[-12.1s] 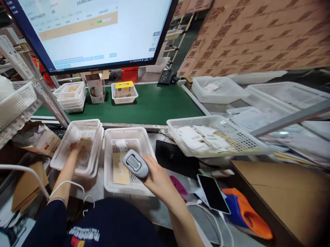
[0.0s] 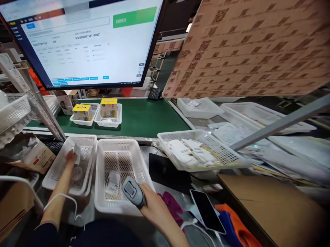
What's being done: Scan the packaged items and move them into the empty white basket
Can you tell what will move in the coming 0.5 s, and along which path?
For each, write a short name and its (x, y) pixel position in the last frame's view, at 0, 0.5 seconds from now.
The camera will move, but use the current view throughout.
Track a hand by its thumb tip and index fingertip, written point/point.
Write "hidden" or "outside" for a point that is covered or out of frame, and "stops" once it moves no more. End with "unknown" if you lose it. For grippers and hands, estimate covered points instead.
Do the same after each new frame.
grey handheld barcode scanner: (134, 191) (108, 185)
clear plastic packet with barcode label: (77, 153) (105, 157)
left hand: (81, 152)/(77, 152) (102, 158)/(101, 158)
right hand: (145, 203)/(132, 188) (121, 196)/(112, 176)

